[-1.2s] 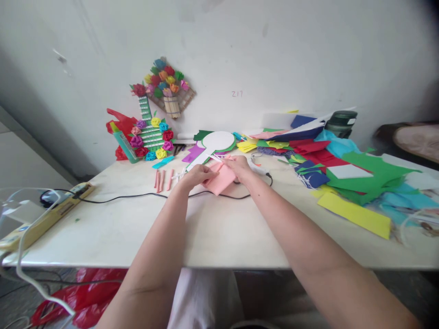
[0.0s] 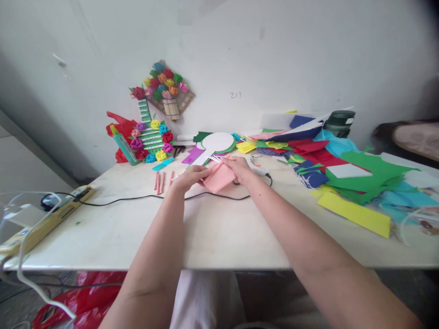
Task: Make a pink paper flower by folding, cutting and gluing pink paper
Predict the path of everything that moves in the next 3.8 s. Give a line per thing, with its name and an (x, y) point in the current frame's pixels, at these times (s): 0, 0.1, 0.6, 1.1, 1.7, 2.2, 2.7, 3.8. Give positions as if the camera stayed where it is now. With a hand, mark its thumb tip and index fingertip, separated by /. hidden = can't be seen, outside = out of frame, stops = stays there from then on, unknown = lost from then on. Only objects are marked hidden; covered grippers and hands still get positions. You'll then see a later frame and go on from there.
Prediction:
left hand: (214, 171)/(210, 179) (215, 173)/(210, 179) (217, 175)/(210, 178) (216, 177)/(212, 179) (215, 177)/(215, 165) (213, 179)/(212, 168) (210, 177)/(212, 168) (216, 175)/(209, 180)

